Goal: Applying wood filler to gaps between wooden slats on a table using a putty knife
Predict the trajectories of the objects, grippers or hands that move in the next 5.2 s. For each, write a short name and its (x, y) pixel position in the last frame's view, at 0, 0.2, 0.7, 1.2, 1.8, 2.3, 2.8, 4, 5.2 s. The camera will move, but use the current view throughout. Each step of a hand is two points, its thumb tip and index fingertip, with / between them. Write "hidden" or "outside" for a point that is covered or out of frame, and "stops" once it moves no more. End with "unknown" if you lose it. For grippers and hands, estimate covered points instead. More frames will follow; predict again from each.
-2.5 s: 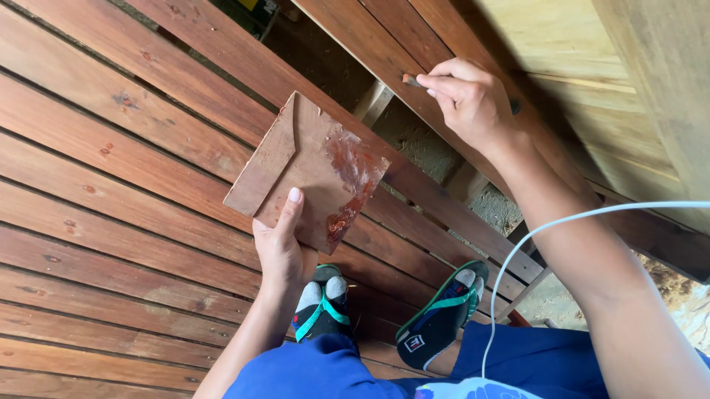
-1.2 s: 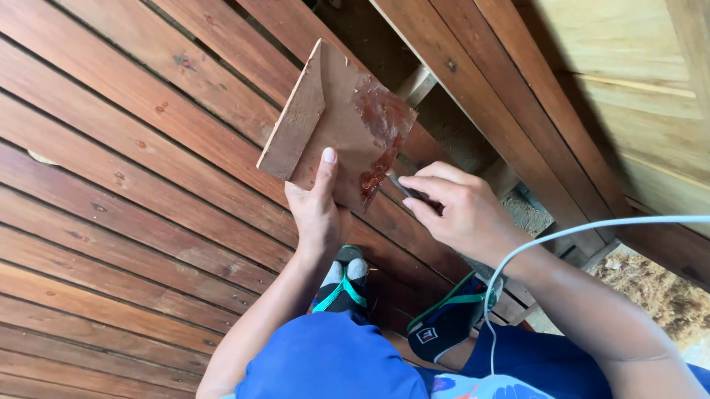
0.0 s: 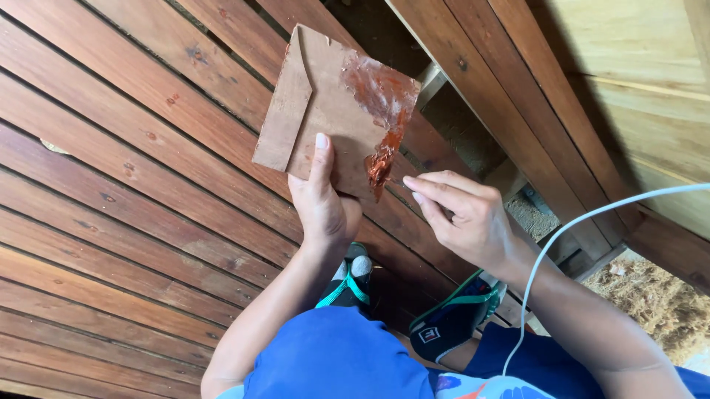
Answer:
wooden palette board with filler: (336, 113) (337, 112) (329, 119) (331, 116) (330, 117) (327, 114) (211, 163) (252, 203) (270, 185)
narrow putty knife with dark wrapped handle: (453, 211) (453, 212) (528, 66) (538, 54) (499, 112) (506, 122) (571, 85) (430, 258) (469, 209)
left hand: (322, 131)/(310, 124) (321, 132)/(308, 123) (317, 147)/(298, 124) (319, 145)/(297, 123) (318, 144)/(299, 123) (316, 143)/(296, 122) (213, 200)/(207, 179) (227, 240)/(220, 216) (255, 221)/(244, 192)
right hand: (417, 191)/(401, 185) (415, 194)/(400, 191) (506, 59)/(487, 52) (502, 52)/(480, 54) (478, 82)/(478, 60) (475, 93)/(475, 86) (550, 50)/(536, 34) (398, 237)/(375, 219) (450, 186)/(445, 161)

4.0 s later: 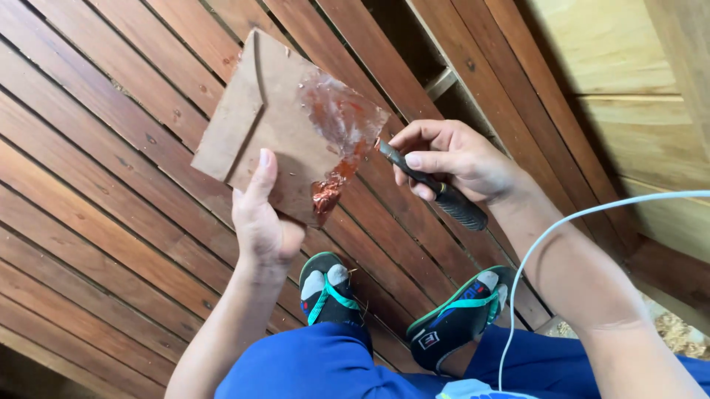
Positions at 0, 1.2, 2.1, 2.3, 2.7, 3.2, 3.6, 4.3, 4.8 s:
wooden palette board with filler: (291, 127) (304, 128) (318, 134) (321, 135) (328, 135) (320, 132) (319, 130) (291, 126) (292, 126)
narrow putty knife with dark wrapped handle: (434, 186) (469, 170) (398, 222) (401, 222) (396, 229) (418, 206) (411, 208) (472, 118) (471, 115)
left hand: (266, 151)/(262, 137) (288, 152)/(279, 135) (299, 144)/(295, 136) (300, 144)/(297, 138) (307, 144)/(304, 138) (300, 147)/(295, 140) (305, 145)/(296, 139) (279, 151)/(268, 136) (280, 151)/(269, 137)
right hand: (409, 163)/(390, 150) (453, 148)/(451, 129) (368, 209)/(361, 198) (371, 210)/(364, 204) (384, 211)/(375, 198) (395, 196)/(383, 190) (387, 194)/(374, 194) (446, 112)/(433, 107) (442, 111)/(430, 110)

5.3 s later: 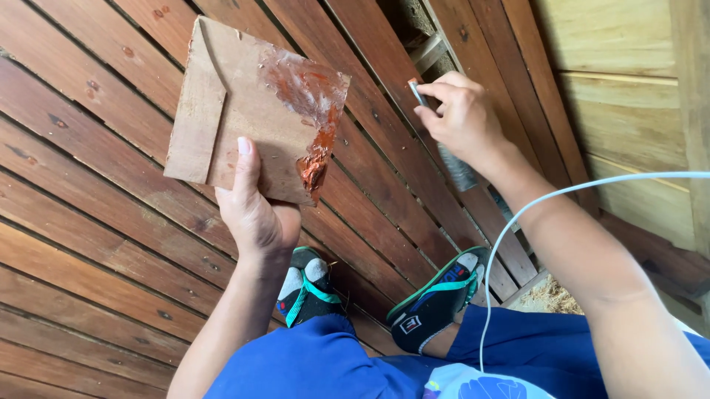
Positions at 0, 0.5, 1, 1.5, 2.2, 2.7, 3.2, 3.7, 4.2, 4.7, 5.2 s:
wooden palette board with filler: (256, 111) (262, 111) (245, 115) (247, 115) (246, 114) (260, 112) (261, 115) (260, 118) (258, 114) (123, 104) (13, 157)
narrow putty knife with dark wrapped handle: (442, 135) (450, 144) (483, 61) (477, 44) (451, 137) (384, 223) (383, 234) (385, 220) (383, 213) (434, 116) (427, 122)
left hand: (245, 146)/(224, 124) (250, 144)/(233, 123) (236, 145)/(217, 123) (236, 146)/(213, 125) (237, 146)/(217, 124) (253, 139)/(230, 131) (259, 146)/(237, 135) (242, 136)/(236, 125) (247, 140)/(232, 127) (120, 156)/(121, 124) outside/(21, 160)
right hand: (418, 108)/(417, 87) (417, 115)/(416, 100) (452, 77)/(423, 79) (433, 67)/(414, 77) (420, 113)/(415, 96) (353, 205)/(340, 189) (348, 221)/(336, 207) (350, 203)/(341, 200) (351, 198)/(337, 199) (411, 111)/(396, 104) (401, 120)/(388, 112)

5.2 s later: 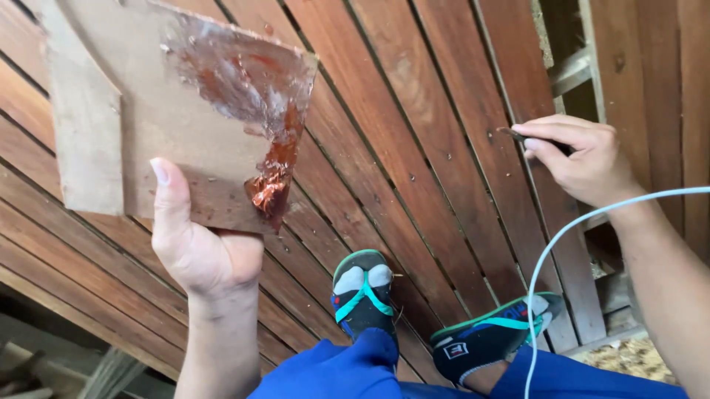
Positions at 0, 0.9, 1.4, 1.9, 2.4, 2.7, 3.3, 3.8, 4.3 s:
wooden palette board with filler: (177, 114) (267, 104) (279, 108) (332, 112) (349, 115) (352, 118) (368, 116) (371, 121) (370, 113)
narrow putty knife with dark wrapped handle: (564, 146) (561, 136) (532, 177) (518, 200) (457, 257) (475, 266) (482, 274) (482, 250) (501, 232)
left hand: (159, 168)/(178, 117) (254, 150)/(253, 123) (266, 152)/(251, 117) (319, 138)/(308, 123) (341, 140)/(314, 123) (331, 132)/(323, 117) (341, 128)/(339, 117) (347, 134)/(342, 123) (351, 140)/(336, 124)
right hand: (529, 137)/(518, 126) (526, 129)/(501, 126) (506, 149)/(502, 126) (484, 177)/(477, 154) (419, 228)/(408, 213) (439, 231)/(428, 208) (441, 238)/(431, 213) (436, 226)/(433, 221) (463, 211)/(447, 208)

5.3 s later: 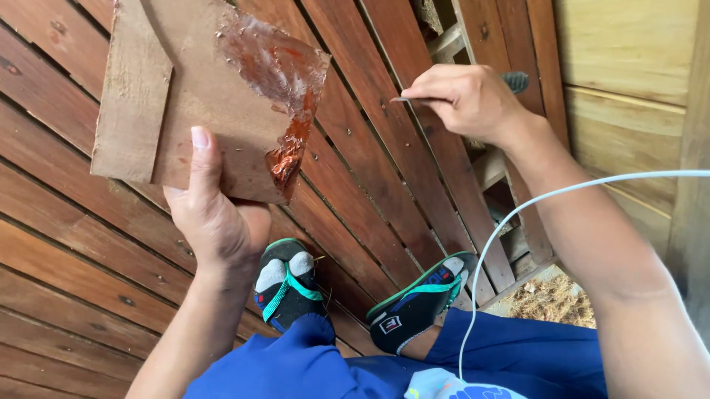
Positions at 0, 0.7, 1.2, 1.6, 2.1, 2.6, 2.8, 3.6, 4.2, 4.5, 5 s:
wooden palette board with filler: (209, 94) (211, 93) (217, 93) (221, 93) (238, 99) (243, 104) (243, 102) (215, 106) (199, 110) stops
narrow putty knife with dark wrapped handle: (460, 92) (452, 87) (414, 161) (424, 170) (372, 207) (364, 208) (365, 213) (395, 164) (408, 136) (412, 137) (386, 187)
left hand: (201, 135)/(176, 105) (202, 135)/(177, 108) (209, 135)/(182, 109) (214, 134)/(188, 107) (231, 130)/(201, 114) (217, 119)/(211, 103) (214, 120)/(213, 106) (204, 128)/(182, 117) (183, 138)/(158, 108) stops
right hand: (430, 95)/(404, 95) (415, 93)/(393, 104) (392, 133)/(391, 110) (393, 137)/(391, 119) (335, 186)/(319, 173) (327, 194)/(318, 184) (329, 199)/(320, 192) (367, 154)/(350, 150) (375, 135)/(359, 131) (373, 136)/(366, 141) (360, 160)/(358, 146)

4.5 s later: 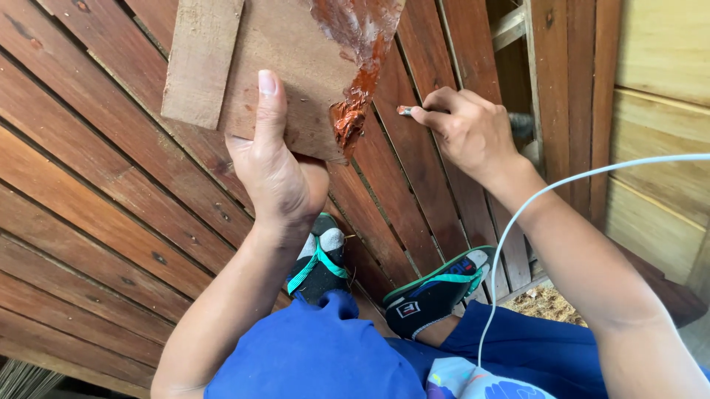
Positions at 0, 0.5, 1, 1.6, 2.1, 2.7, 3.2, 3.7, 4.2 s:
wooden palette board with filler: (283, 59) (283, 62) (294, 61) (310, 68) (300, 70) (289, 61) stops
narrow putty knife with dark wrapped handle: (466, 117) (431, 167) (437, 178) (429, 186) (440, 179) (473, 97) (469, 92) (478, 95) (427, 168)
left hand: (268, 83)/(236, 53) (267, 88)/(239, 57) (282, 92)/(252, 66) (285, 82)/(278, 60) (284, 81)/(264, 69) (275, 87)/(249, 61) stops
right hand: (425, 113)/(417, 117) (408, 137)/(407, 123) (401, 167)/(392, 146) (387, 169)/(382, 158) (402, 159)/(386, 157) (456, 100)/(420, 100) (451, 100)/(407, 104) (420, 102)/(424, 102) (407, 137)/(408, 124)

